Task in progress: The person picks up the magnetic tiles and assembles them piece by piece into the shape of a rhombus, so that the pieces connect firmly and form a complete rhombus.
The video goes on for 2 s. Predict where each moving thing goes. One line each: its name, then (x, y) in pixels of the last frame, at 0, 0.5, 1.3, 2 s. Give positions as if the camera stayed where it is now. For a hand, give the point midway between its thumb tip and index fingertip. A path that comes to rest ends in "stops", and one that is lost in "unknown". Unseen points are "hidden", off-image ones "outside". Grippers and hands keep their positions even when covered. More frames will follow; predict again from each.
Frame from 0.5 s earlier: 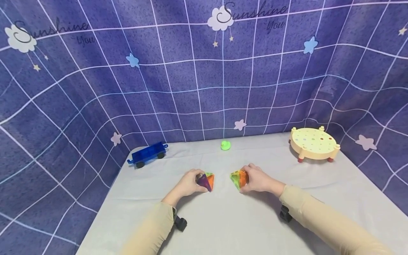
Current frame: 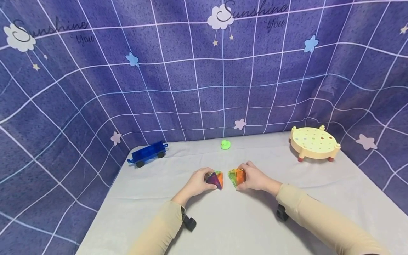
purple and orange magnetic tile pyramid: (215, 180) (219, 179) (222, 179) (225, 180)

